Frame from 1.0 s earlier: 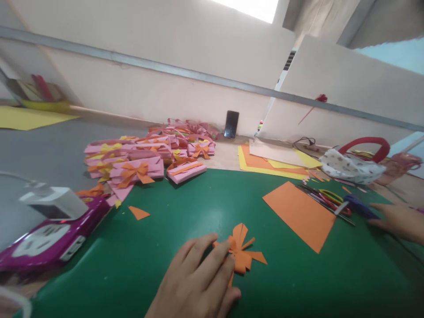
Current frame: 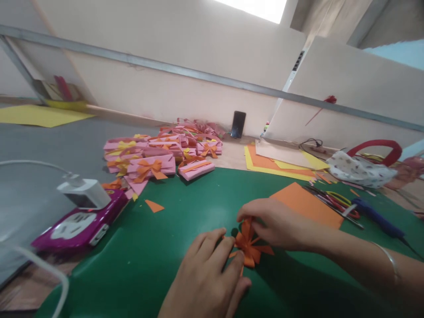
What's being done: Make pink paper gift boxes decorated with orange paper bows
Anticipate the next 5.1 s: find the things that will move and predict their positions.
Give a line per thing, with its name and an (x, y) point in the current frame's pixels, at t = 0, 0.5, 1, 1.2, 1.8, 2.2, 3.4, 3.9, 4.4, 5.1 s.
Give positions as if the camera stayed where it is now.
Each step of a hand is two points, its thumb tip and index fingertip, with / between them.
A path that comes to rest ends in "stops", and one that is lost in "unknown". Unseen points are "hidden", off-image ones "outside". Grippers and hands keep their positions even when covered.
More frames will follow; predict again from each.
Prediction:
right hand: (257, 222)/(240, 226) (253, 227)/(241, 227) (251, 231)/(241, 241) (251, 240)/(246, 244) (248, 239)/(246, 245) (250, 236)/(251, 244) (245, 238)/(245, 245) (248, 240)/(243, 241) (245, 249)/(249, 252) (261, 206)/(249, 209)

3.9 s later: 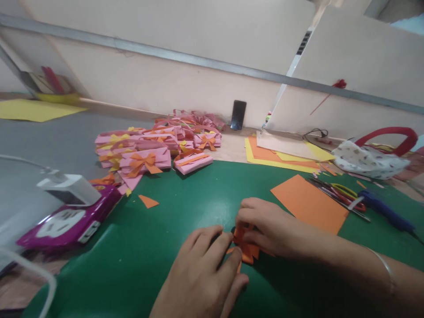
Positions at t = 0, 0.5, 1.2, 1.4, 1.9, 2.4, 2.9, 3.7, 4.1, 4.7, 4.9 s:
orange paper bow: (246, 246) (243, 248) (248, 245) (248, 246) (249, 232) (260, 177) (256, 184) (253, 186) (254, 184) (251, 177) (250, 178)
left hand: (243, 274)/(242, 257) (243, 271)/(240, 262) (239, 271)/(243, 252) (228, 235)/(227, 223) (239, 220)/(238, 222) (257, 179)/(246, 165) (257, 188)/(249, 168) (258, 185)/(248, 174) (256, 186)/(248, 175) (251, 181)/(246, 175) (249, 182)/(244, 174)
right hand: (246, 235)/(241, 237) (243, 245)/(247, 249) (261, 200)/(248, 204) (252, 206)/(244, 213) (253, 187)/(250, 189) (256, 184)/(258, 164) (254, 190)/(253, 168) (254, 189)/(251, 172) (257, 187)/(252, 172) (279, 171)/(270, 162) (275, 167)/(271, 160)

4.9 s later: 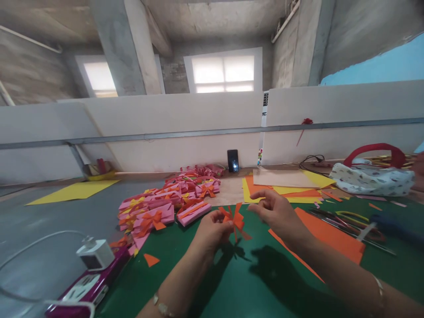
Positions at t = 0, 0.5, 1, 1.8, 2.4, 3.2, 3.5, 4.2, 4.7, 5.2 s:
orange paper bow: (236, 220) (239, 223) (233, 219) (233, 220) (240, 225) (240, 227) (240, 228) (241, 228) (242, 228) (237, 224)
left hand: (237, 224)/(234, 216) (241, 227)/(237, 219) (237, 223)/(234, 216) (239, 227)/(236, 218) (248, 229)/(242, 224) (250, 236)/(245, 226) (246, 237)/(245, 226) (245, 237)/(241, 228) (244, 235)/(239, 227) (244, 231)/(239, 221)
right hand: (253, 206)/(251, 200) (249, 213)/(241, 210) (246, 226)/(238, 227) (240, 229)/(235, 231) (244, 218)/(243, 224) (245, 221)/(243, 226) (244, 221)/(243, 227) (247, 223)/(246, 229) (273, 188)/(264, 184) (243, 224)/(239, 220)

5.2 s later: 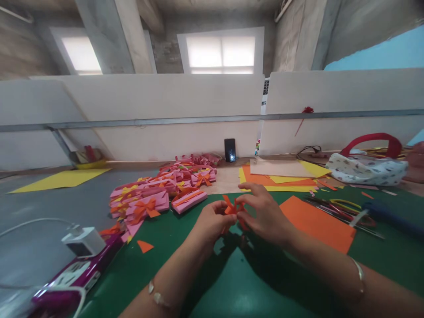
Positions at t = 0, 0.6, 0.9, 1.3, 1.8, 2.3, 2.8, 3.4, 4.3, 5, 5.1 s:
left hand: (241, 218)/(236, 209) (241, 219)/(238, 214) (239, 217)/(237, 212) (238, 220)/(234, 212) (236, 210)/(230, 208) (231, 209)/(225, 200) (236, 205)/(225, 199) (234, 208)/(229, 201) (236, 210)/(234, 206) (239, 216)/(236, 204) (239, 215)/(235, 201)
right hand: (240, 211)/(236, 208) (243, 212)/(240, 217) (242, 212)/(236, 218) (241, 214)/(235, 218) (239, 208)/(238, 216) (244, 205)/(230, 201) (235, 213)/(234, 196) (240, 214)/(231, 205) (241, 209)/(232, 209) (243, 219)/(236, 219) (241, 218)/(236, 219)

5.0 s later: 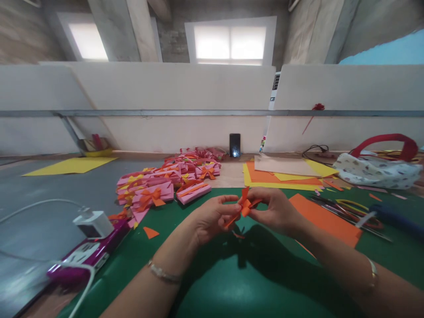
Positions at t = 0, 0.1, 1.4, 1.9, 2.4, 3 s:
orange paper bow: (244, 206) (244, 206) (242, 201) (243, 200) (243, 197) (243, 197)
left hand: (243, 210)/(240, 198) (244, 208)/(239, 195) (243, 204)/(241, 210) (245, 202)/(240, 206) (245, 200)/(244, 201) (246, 201)/(243, 204)
right hand: (247, 212)/(241, 211) (246, 211)/(241, 212) (245, 206)/(243, 212) (248, 204)/(247, 211) (245, 199)/(245, 206) (244, 200)/(244, 203)

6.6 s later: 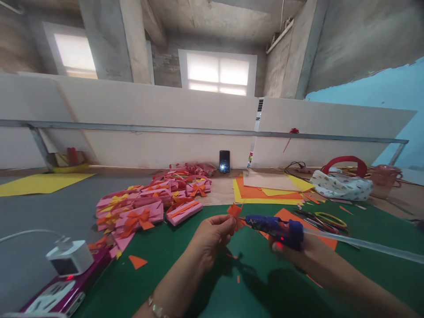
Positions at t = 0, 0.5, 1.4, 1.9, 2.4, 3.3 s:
blue hot glue gun: (278, 230) (279, 234) (275, 222) (296, 205) (255, 211) (263, 206)
left hand: (238, 219)/(236, 221) (237, 218)/(238, 222) (243, 222)/(238, 222) (241, 222)/(236, 223) (243, 224)/(234, 225) (244, 226)/(241, 228)
right hand: (270, 245)/(271, 252) (271, 249)/(272, 255) (270, 234)/(274, 252) (272, 226)/(276, 220) (243, 227)/(246, 225) (253, 222)/(257, 224)

